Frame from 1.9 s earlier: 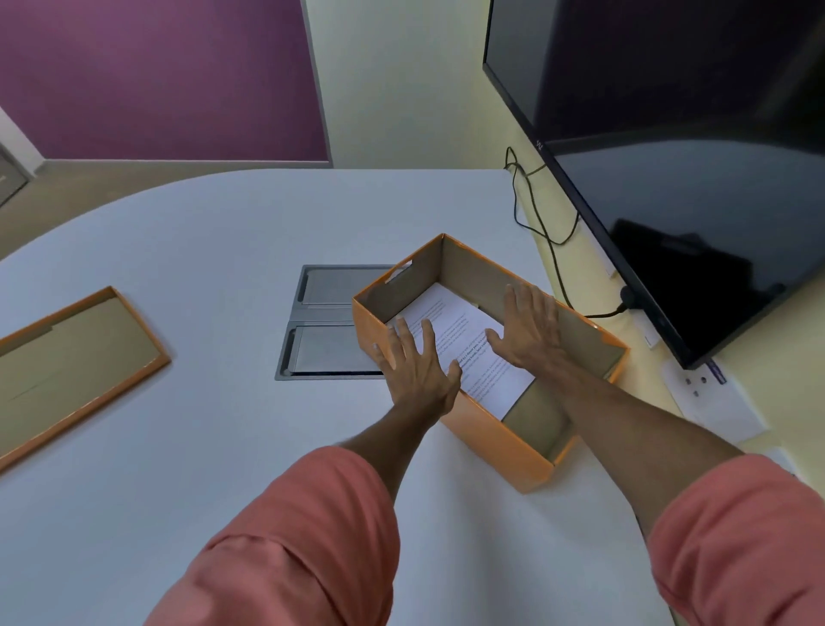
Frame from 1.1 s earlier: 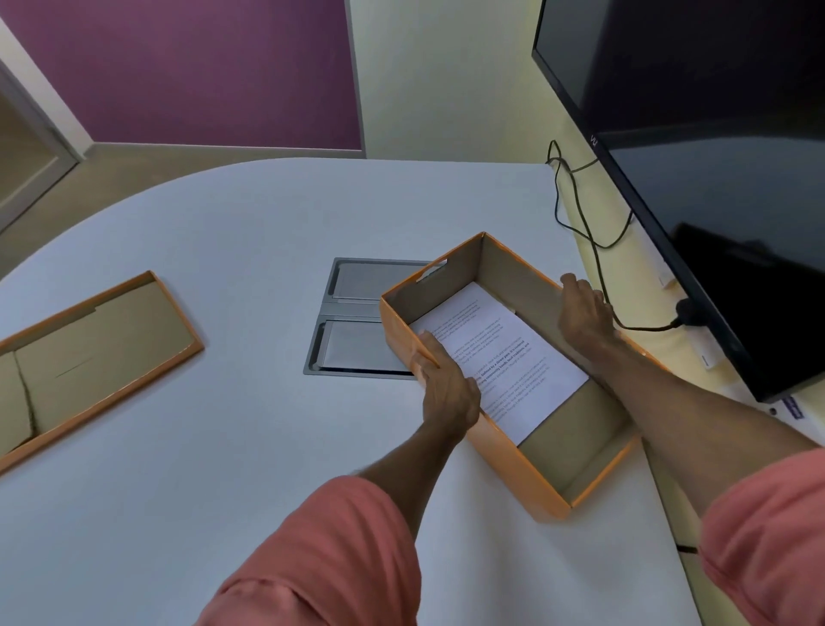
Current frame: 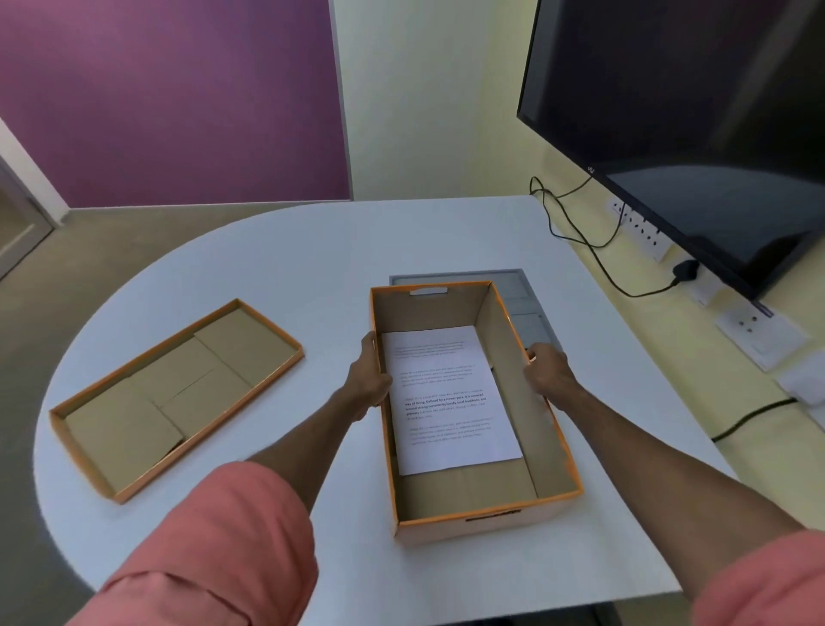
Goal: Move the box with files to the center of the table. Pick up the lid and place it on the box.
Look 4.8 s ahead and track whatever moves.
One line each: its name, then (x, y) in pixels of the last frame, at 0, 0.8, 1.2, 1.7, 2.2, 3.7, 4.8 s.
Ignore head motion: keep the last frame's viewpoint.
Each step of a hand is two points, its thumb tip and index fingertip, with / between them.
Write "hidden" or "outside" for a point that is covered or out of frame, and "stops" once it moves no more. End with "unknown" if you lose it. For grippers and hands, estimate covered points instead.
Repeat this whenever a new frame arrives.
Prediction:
orange cardboard box with papers: (467, 407) (472, 440) (468, 435) stops
orange box lid: (177, 394) (177, 394) (177, 394) (177, 394) (177, 394) (225, 395) (266, 410)
left hand: (393, 378)/(384, 333) (394, 427)/(385, 372) (404, 412)/(395, 369) (389, 397)/(370, 366) (294, 389)/(266, 351) (176, 417)/(179, 395) (179, 403)/(175, 394)
right hand: (538, 370)/(529, 367) (550, 416)/(540, 407) (551, 411)/(540, 398) (489, 381)/(504, 361) (353, 368)/(374, 332) (206, 420)/(218, 389) (294, 403)/(306, 392)

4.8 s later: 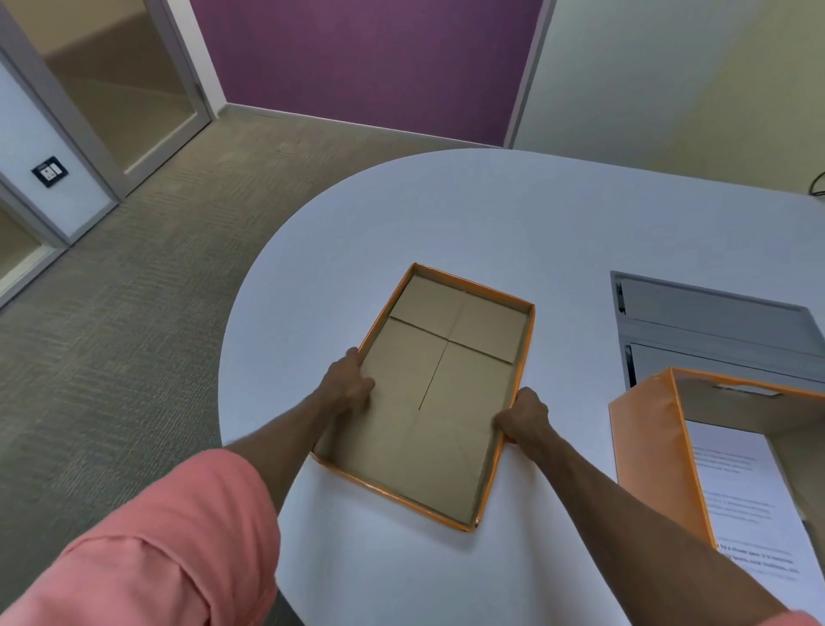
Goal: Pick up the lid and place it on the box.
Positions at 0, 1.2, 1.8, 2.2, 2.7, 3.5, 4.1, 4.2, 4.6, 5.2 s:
orange box lid: (429, 394) (698, 416) outside outside outside outside outside outside outside outside
left hand: (374, 380)/(366, 364) (583, 410)/(561, 365) outside outside outside outside/(742, 370) (784, 486)/(722, 451) (786, 487)/(719, 451) (777, 511)/(711, 473) (799, 583)/(726, 531)
right hand: (503, 421)/(513, 408) (824, 445)/(795, 414) outside outside outside outside outside outside outside outside

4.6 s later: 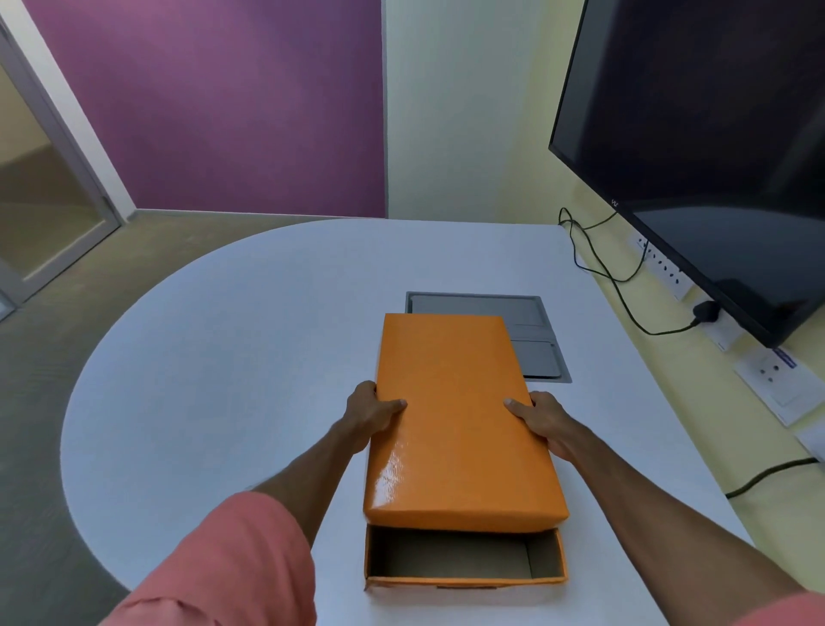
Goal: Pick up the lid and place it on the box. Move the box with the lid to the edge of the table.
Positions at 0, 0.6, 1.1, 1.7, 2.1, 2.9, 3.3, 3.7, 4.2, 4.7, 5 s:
orange cardboard box with papers: (464, 558) (464, 558) (464, 558) (464, 558) (464, 558) hidden hidden hidden (454, 605) (537, 594) (642, 606)
orange box lid: (458, 417) (460, 449) (459, 459) (456, 457) (456, 457) (460, 458) (458, 458) (461, 457) (466, 459) (535, 440) (603, 452)
left hand: (405, 399)/(386, 391) (404, 433)/(385, 420) (413, 455)/(391, 428) (402, 462)/(377, 428) (407, 447)/(380, 408) (443, 402)/(413, 368) (443, 406)/(413, 369) (380, 390)/(364, 400) (392, 436)/(383, 435) (461, 416)/(446, 412) (526, 427)/(502, 423)
right hand: (502, 398)/(509, 403) (511, 433)/(518, 434) (515, 452)/(538, 431) (512, 460)/(538, 436) (502, 449)/(532, 420) (456, 394)/(477, 366) (455, 395)/(477, 366) (481, 410)/(520, 389) (497, 443)/(525, 441) (578, 430)/(600, 428) (646, 435)/(663, 431)

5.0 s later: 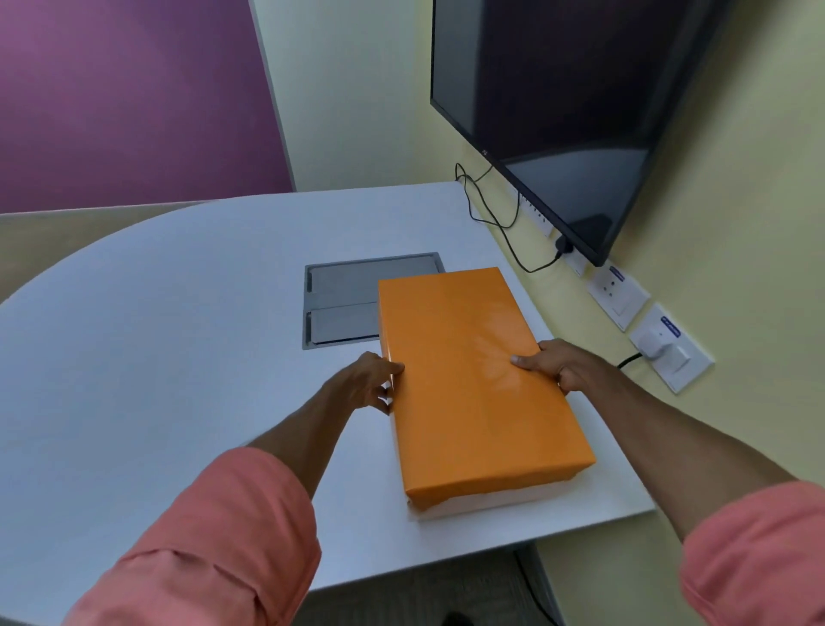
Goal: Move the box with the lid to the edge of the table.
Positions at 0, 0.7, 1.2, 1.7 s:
orange cardboard box with papers: (492, 499) (587, 511) (603, 512) (603, 510)
orange box lid: (473, 381) (545, 392) (558, 396) (561, 396)
left hand: (403, 372)/(387, 373) (482, 386)/(461, 384) (496, 391)/(472, 387) (498, 386)/(476, 383)
right hand: (502, 358)/(525, 353) (584, 370)/(590, 365) (598, 373)/(604, 363) (600, 370)/(615, 358)

